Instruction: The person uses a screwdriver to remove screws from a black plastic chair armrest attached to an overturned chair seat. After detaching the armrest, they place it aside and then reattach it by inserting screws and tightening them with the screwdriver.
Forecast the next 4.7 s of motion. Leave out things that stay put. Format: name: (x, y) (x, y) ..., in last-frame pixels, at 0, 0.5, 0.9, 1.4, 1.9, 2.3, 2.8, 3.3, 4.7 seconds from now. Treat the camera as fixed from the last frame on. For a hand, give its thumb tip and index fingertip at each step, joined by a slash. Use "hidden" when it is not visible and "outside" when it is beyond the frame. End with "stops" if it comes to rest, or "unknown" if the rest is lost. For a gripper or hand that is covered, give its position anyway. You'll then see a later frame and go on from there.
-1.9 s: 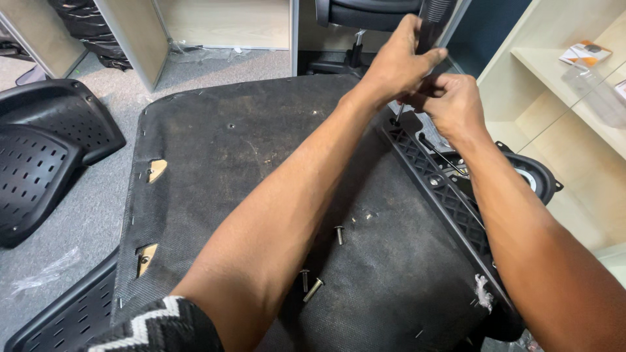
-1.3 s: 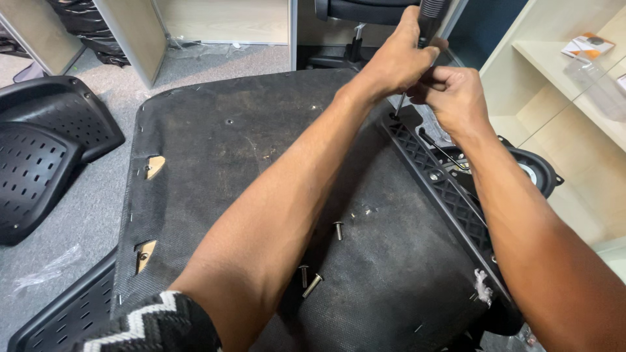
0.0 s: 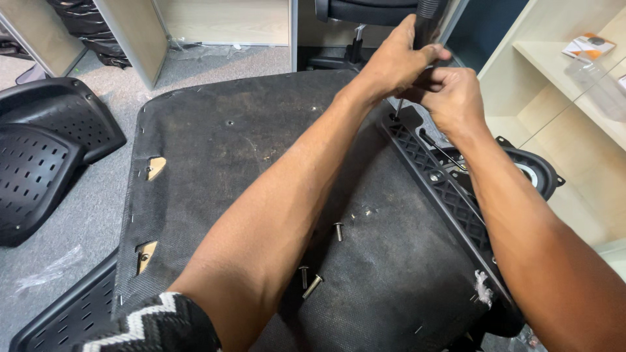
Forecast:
black-handled screwdriver: (422, 37) (423, 36) (423, 40) (425, 40) (426, 40) (428, 40) (433, 56) (430, 58) (419, 56)
left hand: (435, 44)/(435, 33) (437, 43)/(439, 37) (437, 55)/(436, 50) (438, 48)/(439, 44) (439, 44)/(442, 43) (447, 45)/(445, 41) (397, 98)/(395, 97) (383, 113)/(389, 107) (386, 125)/(395, 104)
right hand: (407, 92)/(404, 83) (413, 93)/(404, 85) (407, 92)/(414, 86) (416, 88)/(407, 83) (411, 84)/(407, 81) (412, 85)/(408, 82) (415, 79)/(411, 79) (413, 79)/(410, 77) (407, 84)/(403, 85)

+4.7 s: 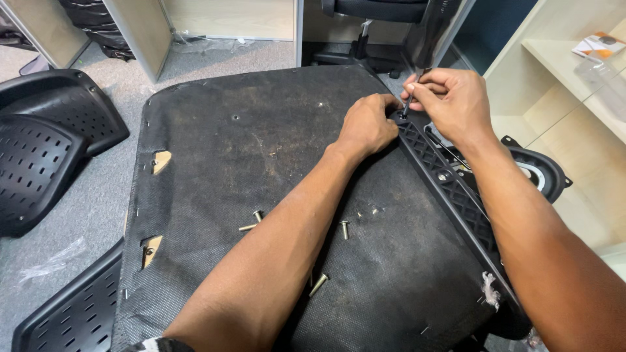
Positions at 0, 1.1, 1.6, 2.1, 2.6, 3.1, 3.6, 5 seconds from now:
black-handled screwdriver: (424, 57) (421, 54) (440, 51) (400, 49) (412, 49) (431, 52) (437, 51) (436, 54)
left hand: (389, 126)/(398, 105) (410, 109)/(410, 103) (411, 110)/(411, 107) (405, 106)/(399, 102) (403, 108)/(403, 110) (389, 113)/(406, 101) (395, 114)/(399, 113) (393, 119)/(395, 116)
right hand: (411, 85)/(407, 86) (409, 76)/(406, 76) (415, 80)/(421, 80) (405, 80)/(401, 72) (402, 83)/(406, 81) (414, 72)/(421, 72) (418, 71)/(425, 71) (415, 79)/(422, 78)

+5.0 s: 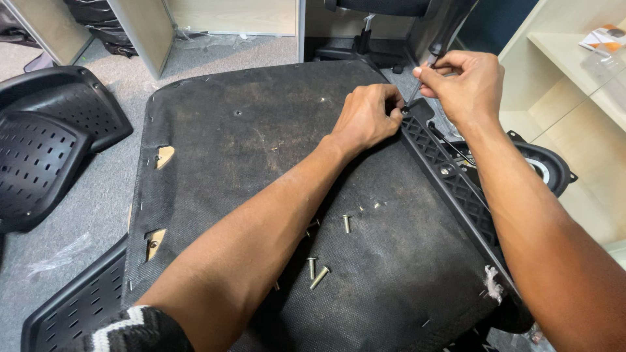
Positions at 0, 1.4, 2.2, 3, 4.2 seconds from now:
black-handled screwdriver: (439, 45) (446, 43) (459, 41) (451, 42) (291, 82)
left hand: (395, 111)/(397, 108) (398, 109)/(401, 106) (398, 107)/(402, 100) (384, 105)/(398, 100) (249, 116)/(259, 122)
right hand: (418, 70)/(424, 69) (427, 66)/(422, 68) (439, 55)/(434, 55) (430, 58)/(424, 58) (303, 120)/(295, 114)

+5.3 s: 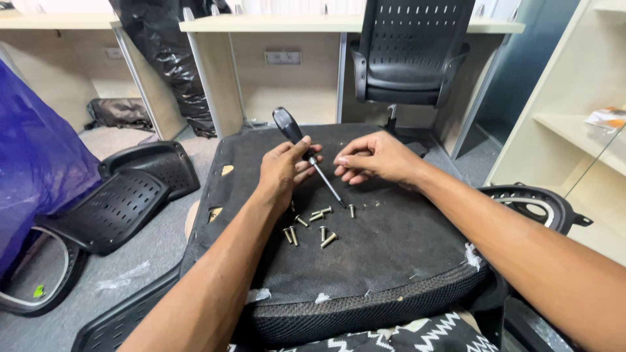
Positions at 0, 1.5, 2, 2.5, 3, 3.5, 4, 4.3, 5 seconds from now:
black-handled screwdriver: (303, 147) (323, 153) (331, 155) stops
black loop armrest with grey trim: (523, 207) (510, 219) (509, 217) (514, 215) (516, 213) (524, 203) (542, 202) (548, 203) (545, 193)
left hand: (306, 139)/(309, 145) (330, 146)/(332, 153) (338, 146)/(340, 155) (338, 146)/(339, 155) (338, 147)/(339, 154) (337, 147)/(338, 154) (337, 148)/(338, 154) (334, 147)/(335, 154) (334, 148)/(334, 157)
right hand: (344, 159)/(337, 163) (538, 197)/(553, 193) (523, 219)/(549, 215) (531, 225)/(543, 222) (537, 210)/(541, 217) (552, 193)/(566, 199) (584, 192)/(605, 206) (597, 192)/(617, 205) (598, 186)/(612, 196)

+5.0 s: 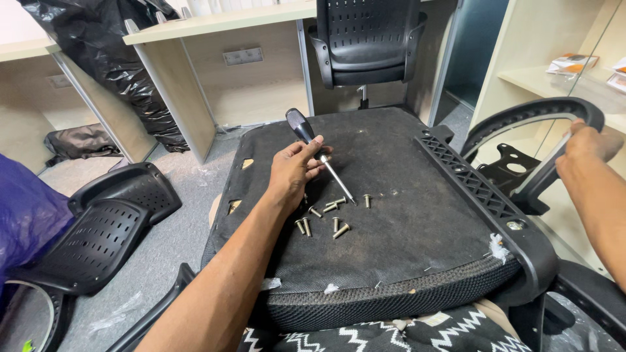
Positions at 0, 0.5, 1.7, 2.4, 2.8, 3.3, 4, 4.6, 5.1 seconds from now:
black loop armrest with grey trim: (530, 145) (539, 154) (526, 164) (539, 156) (528, 163) (519, 169) (517, 160) (526, 163) (516, 175)
right hand: (577, 129)/(592, 136) (579, 132)/(591, 139) (548, 134)/(555, 142) (574, 106)/(570, 126) (554, 126)/(561, 131) (545, 133)/(546, 143) (551, 122)/(550, 134) (573, 129)/(561, 146) (549, 146)/(538, 156)

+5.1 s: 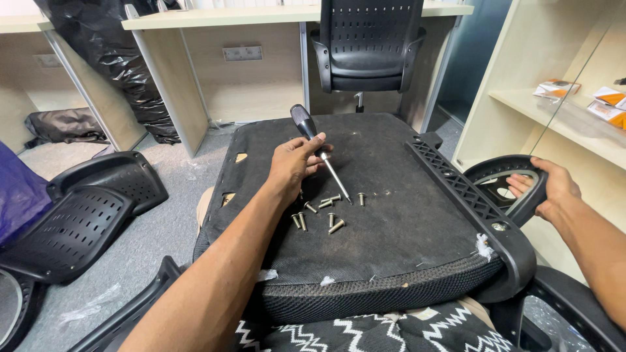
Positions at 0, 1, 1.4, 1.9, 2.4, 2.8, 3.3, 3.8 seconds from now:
black-handled screwdriver: (316, 144) (341, 120) (402, 106) (399, 117) (400, 116) (399, 116) (378, 114) (365, 117)
black loop armrest with grey trim: (504, 186) (496, 192) (505, 195) (513, 194) (500, 190) (488, 178) (479, 170) (469, 175)
silver screw: (361, 198) (361, 198) (388, 182) (411, 173) (412, 174) (414, 173) (401, 168) (394, 165)
left hand: (322, 137)/(322, 147) (351, 120)/(347, 126) (417, 115)/(409, 106) (416, 126)/(407, 99) (417, 123)/(408, 101) (415, 122)/(408, 104) (396, 119)/(386, 102) (381, 120)/(371, 101)
right hand: (536, 160)/(526, 170) (509, 179)/(517, 184) (520, 198)/(523, 200) (521, 210)/(522, 210) (494, 196)/(504, 209) (479, 177)/(491, 192) (473, 154)/(482, 160) (468, 155)/(479, 157)

